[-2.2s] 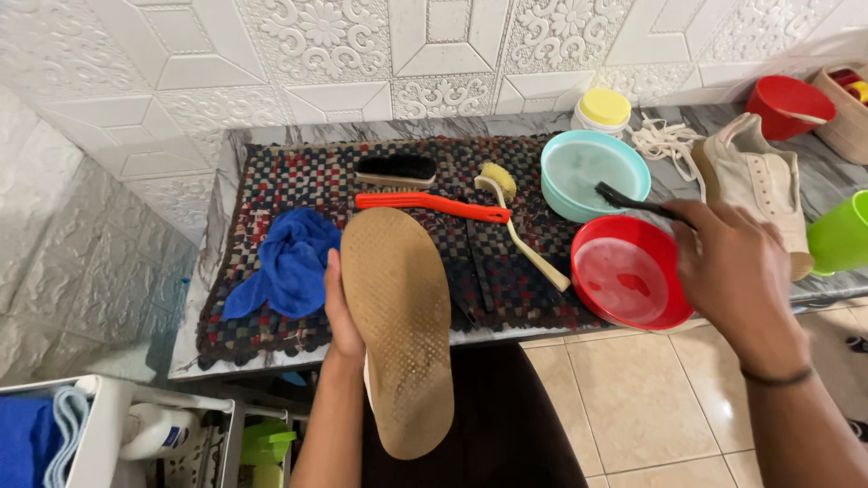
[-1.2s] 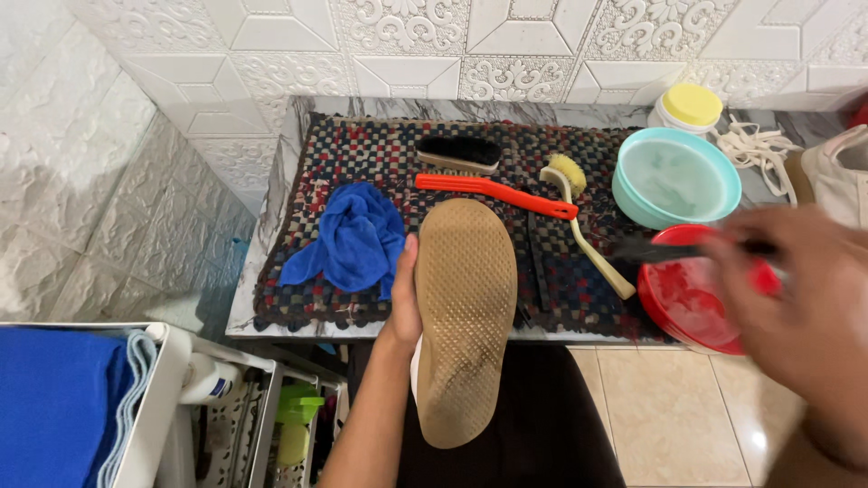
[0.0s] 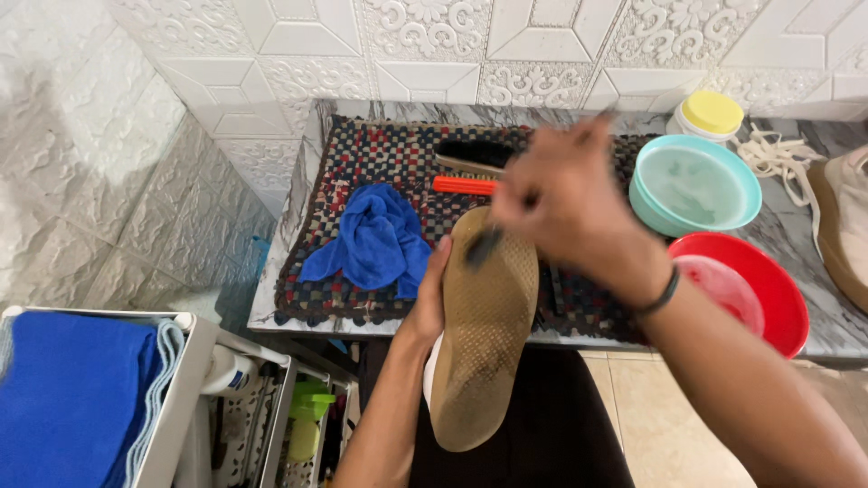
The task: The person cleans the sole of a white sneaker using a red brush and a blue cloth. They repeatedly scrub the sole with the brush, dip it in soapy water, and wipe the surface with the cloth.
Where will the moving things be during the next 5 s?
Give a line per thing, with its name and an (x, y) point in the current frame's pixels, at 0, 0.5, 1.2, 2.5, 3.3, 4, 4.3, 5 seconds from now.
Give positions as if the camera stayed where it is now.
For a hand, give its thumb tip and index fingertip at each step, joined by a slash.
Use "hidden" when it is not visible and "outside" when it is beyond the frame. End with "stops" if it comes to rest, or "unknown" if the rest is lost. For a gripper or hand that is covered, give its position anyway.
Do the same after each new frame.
white sneaker with tan sole: (483, 328) (482, 328) (483, 328) (487, 327) (484, 330) (469, 328) stops
small black toothbrush-style brush: (511, 214) (544, 201) (533, 203) (499, 262) (487, 273) (497, 304) (504, 300) (541, 258)
left hand: (449, 247)/(488, 241) (444, 238)/(480, 234) (450, 239)/(485, 234) (457, 223)/(499, 233) (465, 218)/(505, 227) (455, 234)/(491, 232) (431, 233)/(481, 228) (414, 238)/(465, 228)
right hand: (512, 190)/(533, 225) (533, 179)/(565, 195) (514, 182)/(545, 206) (475, 238)/(505, 253) (468, 260)/(492, 266) (469, 285)/(506, 304) (496, 264)/(520, 278) (534, 233)/(556, 260)

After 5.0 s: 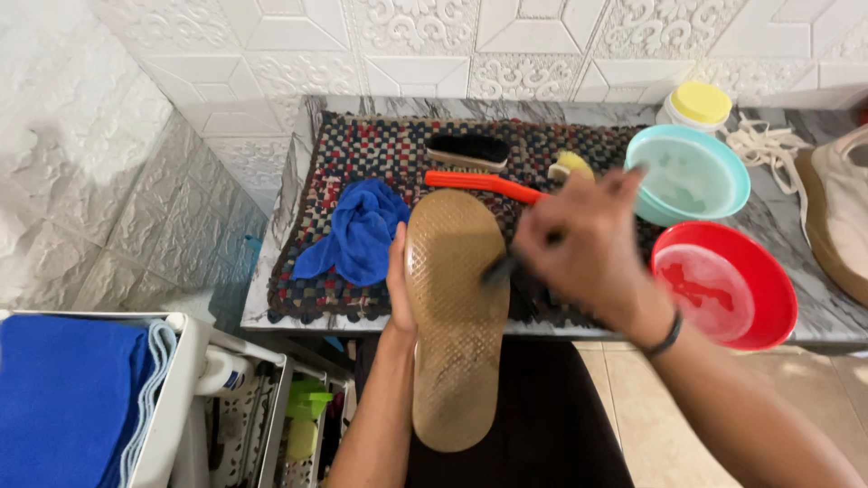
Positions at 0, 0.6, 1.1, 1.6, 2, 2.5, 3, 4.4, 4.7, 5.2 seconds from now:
white sneaker with tan sole: (457, 320) (461, 319) (463, 318) (466, 318) (470, 317) stops
small black toothbrush-style brush: (532, 249) (545, 158) hidden hidden hidden hidden hidden hidden hidden hidden
red long-handled brush: (505, 187) (505, 187) (505, 187) (496, 187) (683, 163) (723, 189) (724, 199) (780, 296) (770, 302) (772, 306)
left hand: (405, 232)/(457, 221) (401, 236)/(449, 223) (407, 230)/(453, 221) (409, 236)/(458, 222) (417, 236)/(461, 228) (420, 230)/(478, 227) (422, 229)/(483, 226) (421, 235)/(463, 231) stops
right hand: (524, 224)/(547, 250) (551, 146)/(558, 161) (508, 211)/(510, 186) (515, 207)/(518, 201) (726, 172)/(714, 166) (743, 207)/(755, 200) (740, 216)/(751, 211) (798, 337)/(810, 320) (792, 344)/(797, 323) (793, 344)/(799, 321)

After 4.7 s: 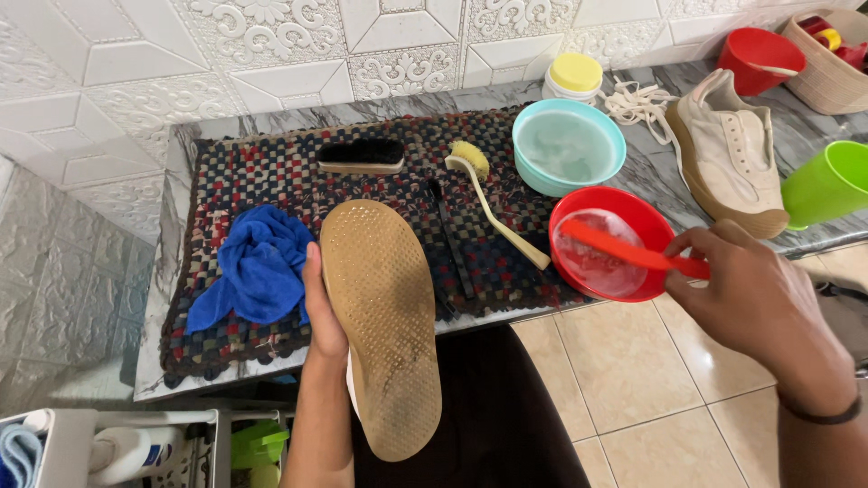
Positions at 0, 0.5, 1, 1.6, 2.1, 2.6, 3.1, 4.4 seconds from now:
white sneaker with tan sole: (385, 328) (386, 329) (384, 324) (380, 306) (382, 308) (379, 310) (375, 309) (386, 312)
red long-handled brush: (643, 256) (645, 259) (655, 259) (657, 231) (471, 188) (443, 209) (458, 181) (453, 163)
left hand: (312, 256)/(362, 242) (312, 257)/(362, 241) (314, 248)/(365, 232) (304, 228)/(368, 210) (316, 226)/(387, 213) (315, 211)/(372, 210) (319, 208)/(371, 210) (320, 221)/(360, 213)
right hand: (672, 288)/(675, 267) (673, 288)/(677, 264) (688, 290)/(686, 268) (678, 261)/(676, 232) (444, 188)/(498, 197) (429, 207)/(448, 210) (444, 174)/(463, 176) (438, 154)/(465, 164)

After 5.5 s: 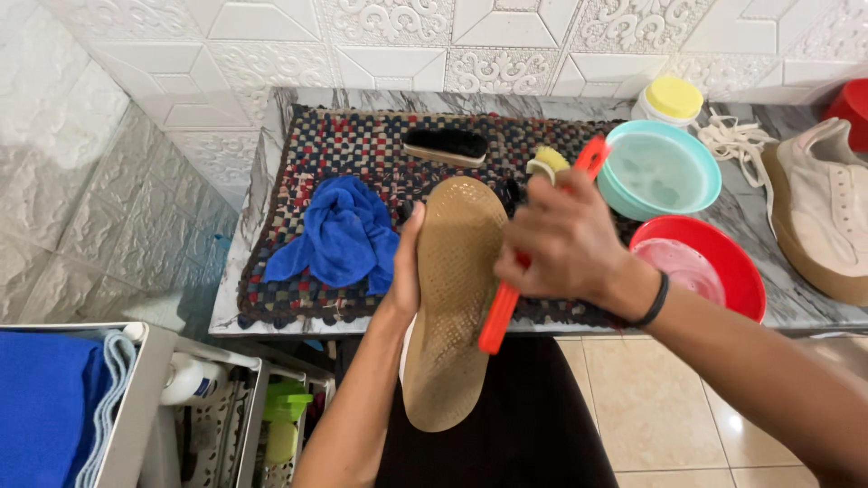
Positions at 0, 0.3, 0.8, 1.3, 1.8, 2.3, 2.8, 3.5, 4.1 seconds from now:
red long-handled brush: (530, 253) (528, 255) (562, 173) (524, 235) (531, 203) (545, 154) (518, 170) (511, 165) (485, 166)
left hand: (443, 206)/(482, 201) (428, 202)/(458, 197) (435, 207)/(482, 207) (425, 220)/(475, 219) (429, 218)/(484, 215) (445, 216)/(480, 218) (443, 207)/(490, 212) (427, 195)/(475, 199) (437, 203)/(476, 209)
right hand: (506, 251)/(526, 258) (504, 250)/(523, 256) (546, 168)/(574, 183) (503, 224)/(524, 241) (529, 196)/(532, 212) (529, 143)/(551, 158) (501, 162)/(516, 171) (487, 161)/(515, 177) (458, 160)/(491, 172)

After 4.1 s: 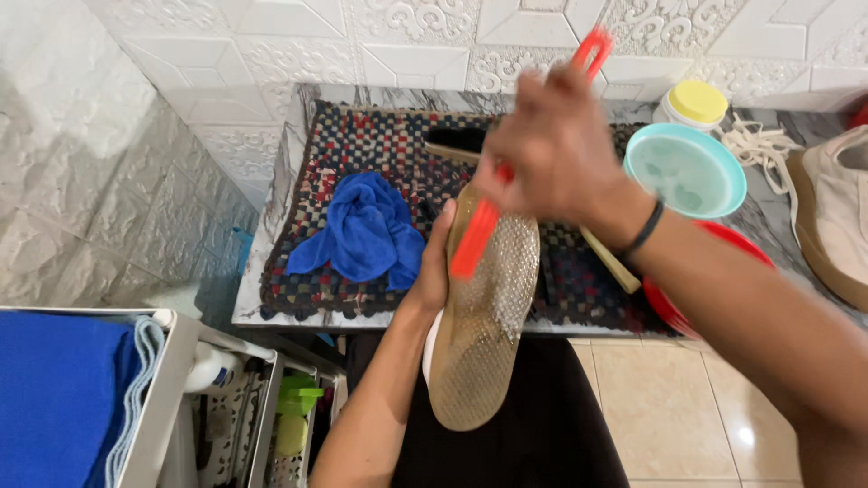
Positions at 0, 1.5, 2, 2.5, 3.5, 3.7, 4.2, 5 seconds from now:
white sneaker with tan sole: (484, 305) (479, 304) (472, 305) (466, 305) (464, 311) (472, 313) (473, 307) (469, 313)
red long-handled brush: (513, 165) (573, 175) (557, 246) (563, 240) (546, 249) (590, 162) (562, 228) (567, 148)
left hand: (461, 201)/(497, 209) (437, 214)/(502, 216) (439, 220)/(490, 215) (431, 203)/(483, 207) (439, 220)/(495, 223) (442, 223)/(502, 230) (449, 196)/(492, 211) (420, 213)/(474, 206)
right hand: (486, 159)/(518, 171) (558, 166)/(582, 185) (545, 228)/(557, 249) (548, 225)/(561, 239) (521, 238)/(550, 256) (584, 152)/(594, 165) (547, 222)/(546, 235) (577, 134)/(578, 165)

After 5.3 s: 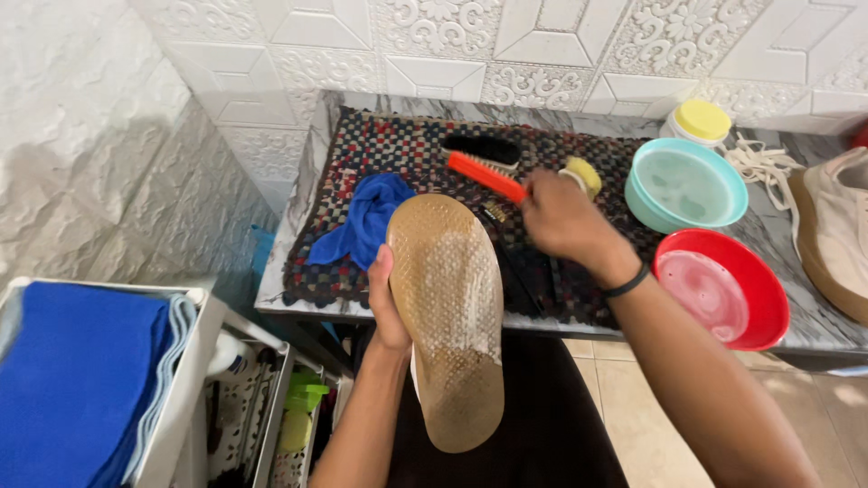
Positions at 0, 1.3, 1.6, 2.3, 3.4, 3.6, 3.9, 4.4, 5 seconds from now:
white sneaker with tan sole: (452, 323) (480, 342) (524, 355) (530, 364) (518, 384) (513, 372) (515, 371) (446, 293) (415, 350)
red long-handled brush: (517, 191) (597, 228) (597, 228) (597, 228) (597, 228) (597, 228) (597, 228) (597, 228) hidden
crumpled blue cloth: (366, 220) (520, 285) (579, 265) (557, 278) (542, 256) (566, 262) (559, 262) (526, 322) (415, 194)
left hand: (387, 245)/(441, 226) (440, 255)/(471, 223) (502, 279)/(498, 218) (513, 301)/(515, 257) (498, 300)/(514, 263) (480, 292)/(508, 258) (495, 304)/(515, 283) (406, 263)/(419, 229) (316, 328)/(353, 271)
right hand: (526, 207)/(530, 207) (523, 363)/(506, 340) (557, 355)/(550, 289) (556, 272)/(538, 220) (538, 282)/(523, 241) (565, 294)/(549, 254) (563, 255)/(545, 228) (497, 365)/(485, 336) (422, 194)/(419, 160)

